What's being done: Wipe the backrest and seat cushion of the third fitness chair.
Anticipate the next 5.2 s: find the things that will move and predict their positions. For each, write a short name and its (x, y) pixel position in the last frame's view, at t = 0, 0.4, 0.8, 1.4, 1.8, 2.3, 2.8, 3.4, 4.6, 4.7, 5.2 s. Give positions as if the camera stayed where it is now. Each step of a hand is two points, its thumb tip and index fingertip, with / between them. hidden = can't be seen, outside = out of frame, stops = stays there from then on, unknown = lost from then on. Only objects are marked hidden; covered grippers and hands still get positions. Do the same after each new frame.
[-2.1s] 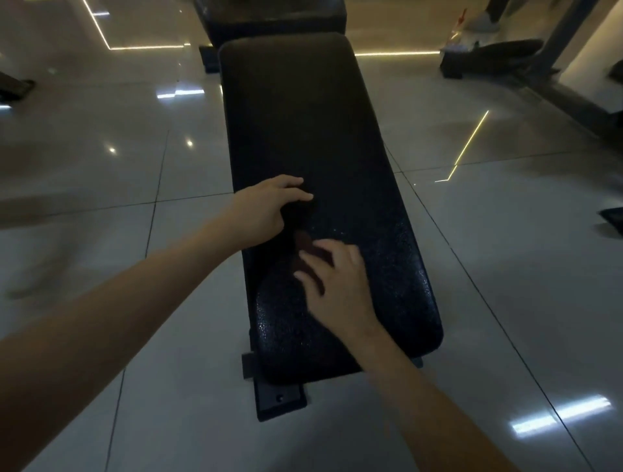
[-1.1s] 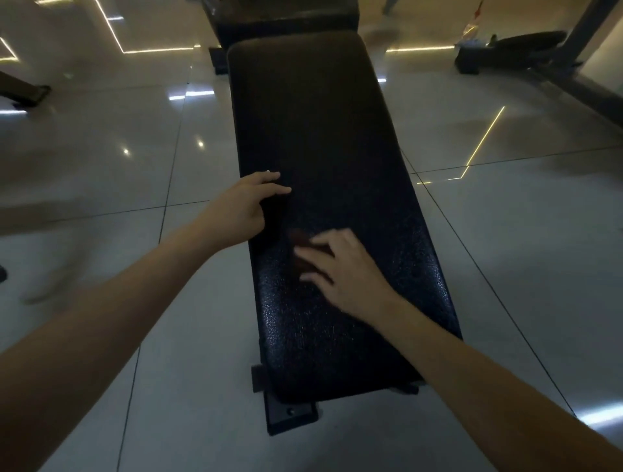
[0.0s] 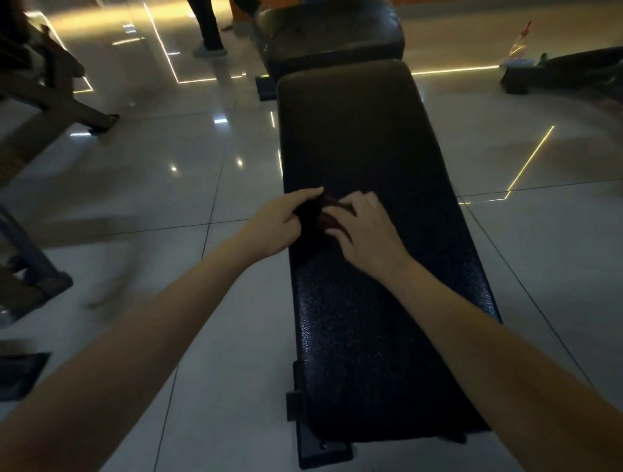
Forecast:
small dark reddish-brown cloth: (329, 214) (296, 316) (339, 308) (404, 278) (422, 275) (399, 250) (395, 202) (410, 164) (376, 101) (374, 111) (416, 91)
left hand: (289, 223)/(316, 190) (294, 211)/(312, 184) (299, 225)/(327, 201) (352, 236)/(362, 205) (372, 226)/(382, 200) (373, 212)/(389, 184) (379, 195)/(390, 172) (358, 191)/(369, 156) (438, 191)/(405, 157) (440, 192)/(406, 157) (427, 176)/(399, 164)
right hand: (332, 230)/(330, 210) (304, 338)/(292, 318) (346, 321)/(326, 304) (397, 297)/(390, 274) (417, 289)/(410, 268) (397, 269)/(393, 248) (392, 215)/(390, 194) (398, 170)/(406, 151) (374, 111)/(365, 98) (373, 118)/(361, 105) (412, 100)/(404, 84)

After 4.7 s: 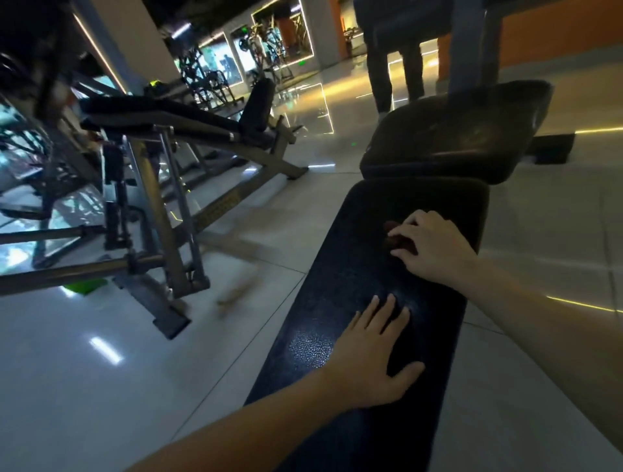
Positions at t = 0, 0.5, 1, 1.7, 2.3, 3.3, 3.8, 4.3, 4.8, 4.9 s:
small dark reddish-brown cloth: (399, 239) (452, 230) (461, 223) (442, 214) (434, 224) (410, 223) (404, 228) (461, 265) (464, 212) (467, 197)
left hand: (420, 360)/(405, 301) (407, 335)/(402, 304) (399, 325)/(403, 302) (429, 306)/(429, 268) (416, 313)/(416, 288) (420, 308)/(420, 285) (411, 296)/(409, 267) (407, 300)/(403, 269) (436, 278)/(437, 253) (437, 280)/(439, 254)
right hand: (390, 248)/(390, 230) (438, 241)/(442, 219) (446, 234)/(448, 211) (432, 234)/(419, 215) (427, 238)/(410, 220) (403, 233)/(393, 219) (399, 241)/(390, 222) (453, 275)/(450, 254) (457, 223)/(460, 204) (460, 204)/(465, 188)

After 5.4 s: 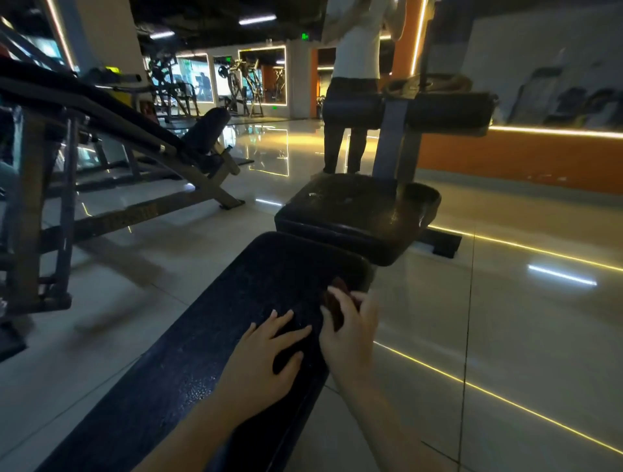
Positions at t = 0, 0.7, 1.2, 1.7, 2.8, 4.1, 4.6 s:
small dark reddish-brown cloth: (336, 304) (330, 321) (335, 295) (321, 335) (255, 411) outside outside
left hand: (303, 351)/(313, 324) (303, 352)/(310, 325) (296, 352)/(308, 323) (265, 352)/(283, 332) (247, 373)/(262, 358) unknown
right hand: (323, 310)/(330, 290) (319, 333)/(323, 310) (327, 305)/(330, 284) (310, 346)/(310, 323) (246, 425)/(247, 397) outside outside

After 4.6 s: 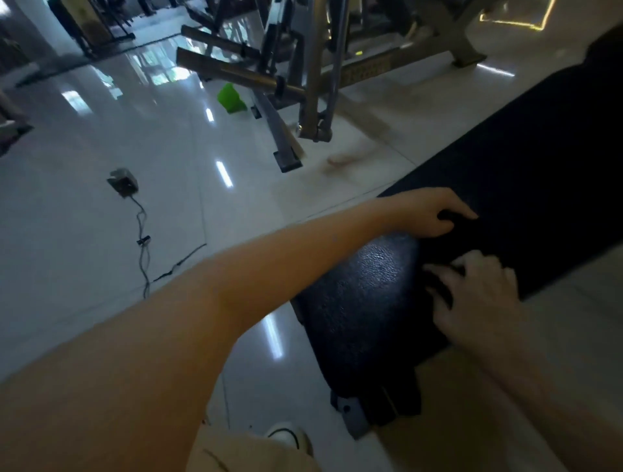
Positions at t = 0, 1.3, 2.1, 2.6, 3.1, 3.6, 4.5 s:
small dark reddish-brown cloth: (443, 282) (382, 258) (526, 171) (571, 129) (526, 148) outside outside
left hand: (444, 219)/(472, 210) (441, 202)/(460, 201) (415, 206)/(434, 191) (434, 220)/(447, 191) (488, 179)/(513, 157) outside outside
right hand: (438, 291)/(434, 266) (383, 277)/(385, 256) (518, 183)/(530, 166) (547, 138)/(561, 122) (509, 161)/(515, 151) outside outside

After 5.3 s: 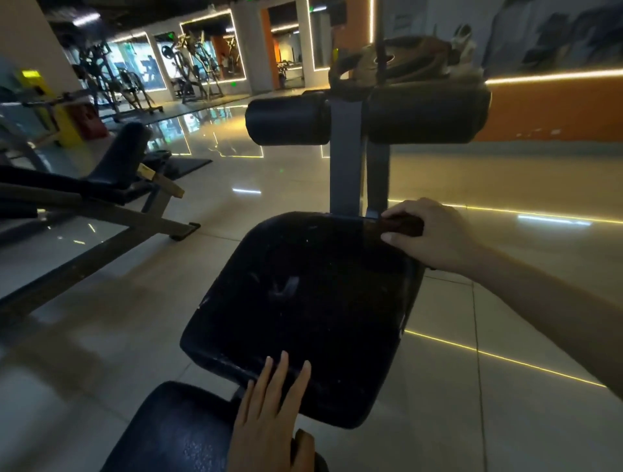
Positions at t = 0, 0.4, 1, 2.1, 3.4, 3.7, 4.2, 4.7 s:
small dark reddish-brown cloth: (401, 227) (335, 267) (356, 250) (285, 300) (242, 310) (262, 257) (235, 269) (215, 277)
left hand: (303, 446)/(309, 355) (324, 446)/(321, 376) (295, 296)/(289, 269) (244, 310)/(254, 285) (223, 335)/(218, 312) (187, 338)/(178, 320) (201, 344)/(189, 317) (205, 343)/(201, 333)
right hand: (382, 235)/(382, 216) (320, 275)/(322, 259) (341, 257)/(342, 242) (275, 308)/(272, 296) (235, 310)/(224, 298) (260, 261)/(257, 258) (234, 271)/(227, 264) (214, 276)/(208, 272)

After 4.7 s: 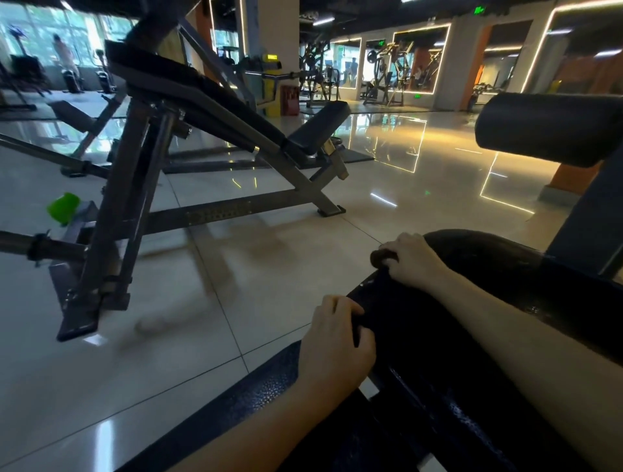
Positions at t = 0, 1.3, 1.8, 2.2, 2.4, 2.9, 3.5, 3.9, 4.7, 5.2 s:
small dark reddish-brown cloth: (383, 258) (359, 284) (357, 291) (354, 295) (391, 352) (358, 301) (358, 290) (387, 339) (345, 294) (468, 425)
left hand: (365, 319)/(363, 307) (347, 314)/(345, 290) (336, 322)/(343, 293) (329, 307)/(326, 274) (332, 305)/(332, 277) (335, 310)/(337, 279) (333, 293)/(335, 278) (324, 288)/(336, 284) (324, 286)/(334, 281) (355, 306)/(361, 292)
right hand: (384, 257)/(376, 249) (357, 285)/(346, 272) (358, 295)/(345, 283) (355, 300)/(338, 289) (387, 358)/(360, 351) (364, 312)/(345, 302) (363, 301)/(347, 290) (383, 349)/(362, 339) (340, 301)/(333, 287) (468, 452)/(454, 449)

